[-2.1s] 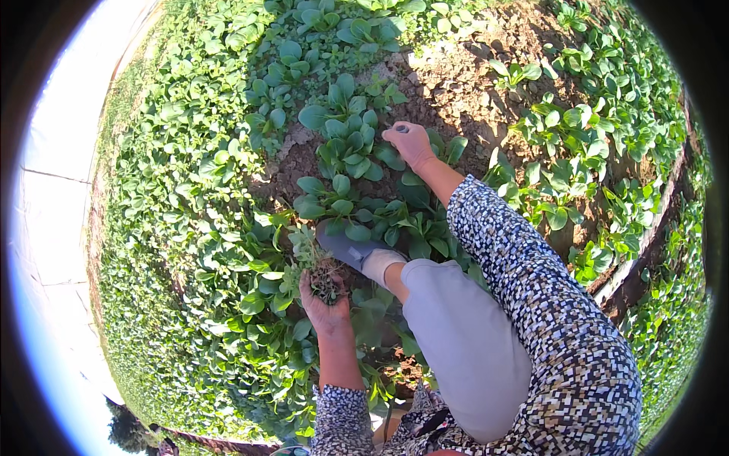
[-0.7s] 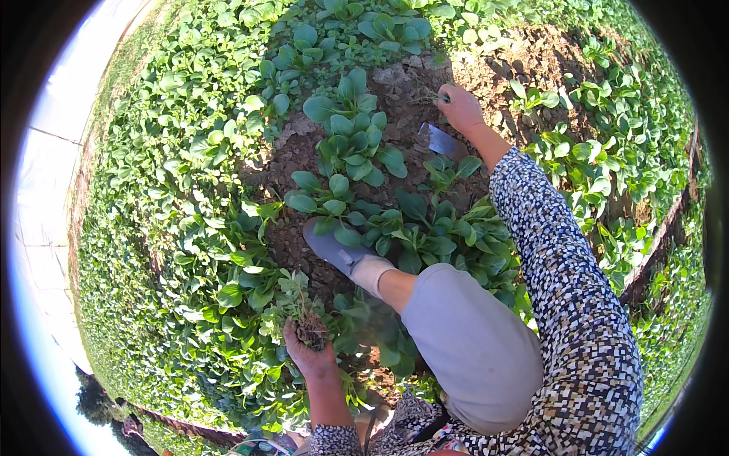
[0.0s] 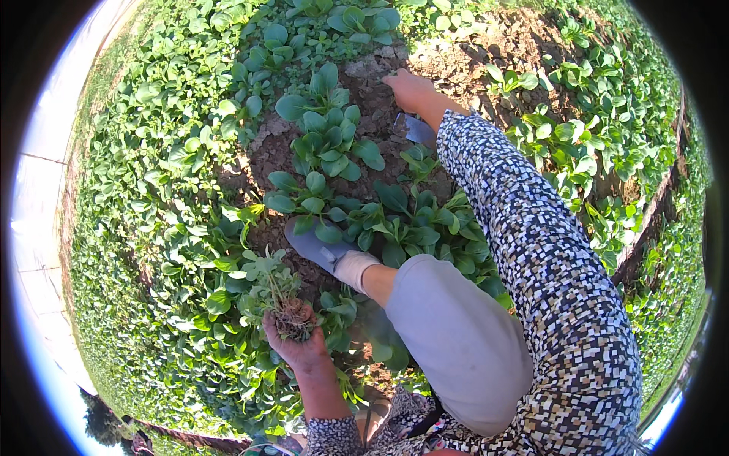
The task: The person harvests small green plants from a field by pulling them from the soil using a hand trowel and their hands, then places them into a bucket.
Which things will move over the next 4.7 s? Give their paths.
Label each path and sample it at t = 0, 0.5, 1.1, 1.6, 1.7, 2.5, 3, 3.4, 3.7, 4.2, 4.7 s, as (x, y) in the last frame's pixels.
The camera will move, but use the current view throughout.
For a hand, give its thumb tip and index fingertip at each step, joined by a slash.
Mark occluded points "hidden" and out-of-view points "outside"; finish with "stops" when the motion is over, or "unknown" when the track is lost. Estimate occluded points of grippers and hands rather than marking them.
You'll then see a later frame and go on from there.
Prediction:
metal hand trowel: (421, 132) (421, 132) (421, 132) (421, 132) (440, 146) (408, 253) outside outside outside outside outside
bunch of uprooted green plants with soil-covered roots: (282, 299) (312, 234) (387, 140) (390, 159) (381, 166) (324, 396) outside outside outside hidden hidden
left hand: (262, 311)/(275, 304) (283, 247)/(298, 238) (383, 139)/(406, 122) (382, 152)/(392, 150) (369, 161)/(380, 157) (321, 399)/(326, 392) outside outside outside outside (238, 438)/(232, 431)
right hand: (397, 91)/(389, 81) (459, 79)/(461, 84) (386, 168)/(393, 126) (469, 156)/(474, 141) (474, 168)/(475, 145) (478, 178)/(478, 200) (263, 449)/(327, 443) outside outside outside outside

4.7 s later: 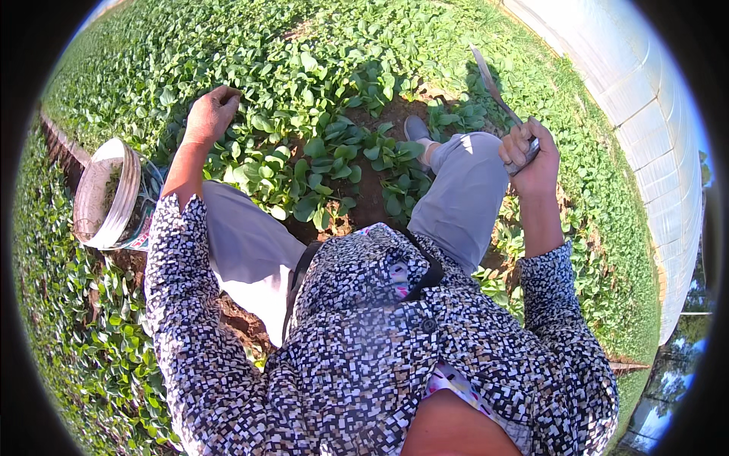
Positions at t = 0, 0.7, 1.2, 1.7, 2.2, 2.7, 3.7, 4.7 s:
metal hand trowel: (500, 100) (498, 60) (464, 63) (474, 19) (404, 31) (407, 36) (420, 36) (409, 42)
left hand: (237, 99)/(236, 94) (248, 106)/(248, 103) (237, 127)/(236, 125) (339, 139)/(339, 138) (372, 92)/(374, 85) (344, 104)/(340, 83) (387, 135)/(394, 128) (356, 109)/(348, 97)
right hand: (536, 120)/(532, 137) (550, 94)/(551, 124) (504, 100)/(504, 118) (451, 123)/(461, 134) (387, 124)/(395, 132) (392, 112)/(401, 121) (402, 112)/(412, 119) (386, 110)/(398, 119)

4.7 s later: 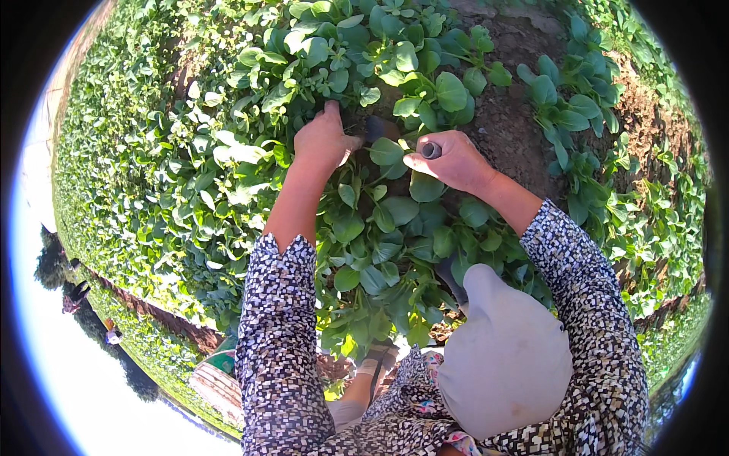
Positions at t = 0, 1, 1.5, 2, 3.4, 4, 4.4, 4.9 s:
metal hand trowel: (393, 137) (405, 152) (395, 149) (386, 124) (356, 121) (322, 123) (327, 137) (335, 128)
bunch of small-leaved green plants: hidden hidden (311, 101) (238, 136) (228, 74) (260, 112) (263, 112) (260, 119)
left hand: (358, 139)/(332, 114) (335, 102)/(332, 108) (333, 112)/(324, 104) (226, 133)/(235, 123) (231, 74)/(237, 67) (288, 138)/(270, 132) (291, 137)/(276, 131) (287, 132)/(288, 130)
right hand: (409, 158)/(435, 165) (398, 157)/(416, 156) (390, 150)/(400, 145) (402, 147)/(423, 152) (365, 148)/(384, 148) (335, 141)/(348, 143) (330, 150)/(341, 149) (335, 147)/(348, 146)

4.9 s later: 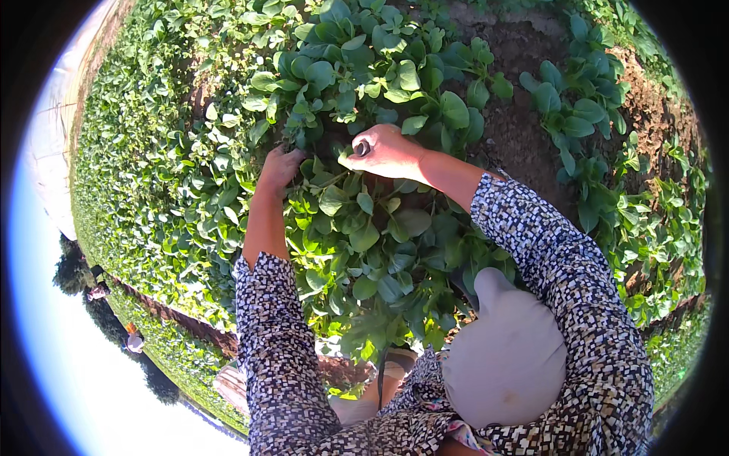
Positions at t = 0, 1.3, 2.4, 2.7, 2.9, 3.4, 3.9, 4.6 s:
metal hand trowel: (347, 146) (408, 123) (435, 131) (460, 127) (445, 130) (430, 124) (477, 106) (486, 72)
bunch of small-leaved green plants: (277, 137) (315, 99) (322, 83) (355, 76) (386, 65) (370, 70) (372, 116) (458, 105)
left hand: (303, 148)/(304, 146) (338, 100)/(345, 98) (345, 84)/(349, 82) (379, 88)/(373, 90) (408, 97)/(384, 84) (385, 86)/(374, 76) (389, 123)/(401, 109) (421, 120)/(426, 101)
right hand: (349, 164)/(361, 162) (428, 150)/(450, 158) (472, 147)/(491, 165) (483, 167)/(504, 177) (463, 165)/(485, 171) (439, 163)/(452, 163) (492, 147)/(510, 156) (503, 98)/(522, 109)

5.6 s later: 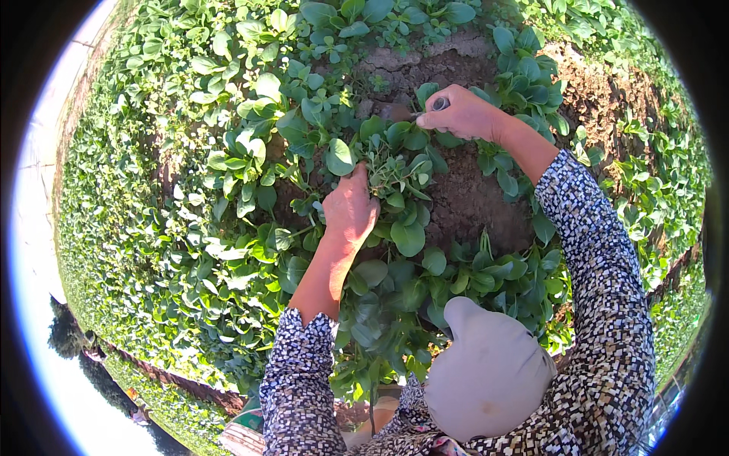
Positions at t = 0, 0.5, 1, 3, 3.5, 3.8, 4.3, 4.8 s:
metal hand trowel: (402, 113) (404, 127) (388, 140) (401, 155) (401, 164) (395, 154) (406, 123) (373, 256)
bunch of small-leaved green plants: (390, 170) (396, 165) (320, 96) (317, 75) (363, 95) (278, 93) (260, 183) (361, 326)
left hand: (368, 196)/(361, 161) (380, 199)/(374, 169) (339, 120)/(326, 115) (334, 105)/(323, 96) (345, 115)/(342, 99) (274, 83)/(282, 82) (235, 187)/(253, 192) (382, 330)/(387, 334)
right hand: (423, 120)/(443, 126) (410, 140)/(428, 141) (394, 156)/(409, 160) (397, 162)/(405, 165) (402, 174)/(409, 177) (402, 173)/(418, 176) (434, 162)/(447, 179) (418, 276)/(436, 278)

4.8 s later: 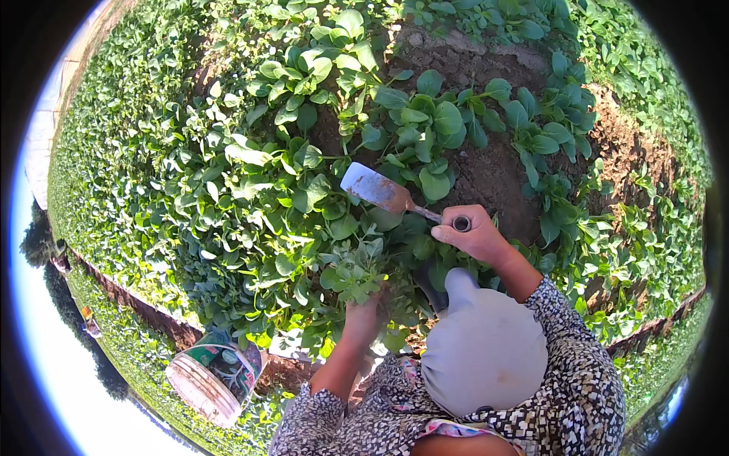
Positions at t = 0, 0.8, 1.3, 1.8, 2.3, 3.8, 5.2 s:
metal hand trowel: (396, 199) (491, 187) (459, 182) (458, 138) (459, 182) (453, 170) (452, 167)
bunch of small-leaved green plants: (358, 271) (354, 139) (370, 131) (369, 121) (395, 116) (383, 91) (394, 155)
left hand: (379, 280)/(381, 287) (364, 131)/(370, 128) (384, 148)/(395, 151) (384, 143)/(387, 146) (402, 133)/(398, 130) (392, 109)/(383, 105) (394, 188)/(391, 177)
right hand: (434, 229)/(450, 237) (500, 225)/(509, 237) (475, 217)/(491, 225) (478, 158)/(489, 174) (473, 222)/(487, 231) (457, 203)/(470, 209) (468, 192)/(485, 193)

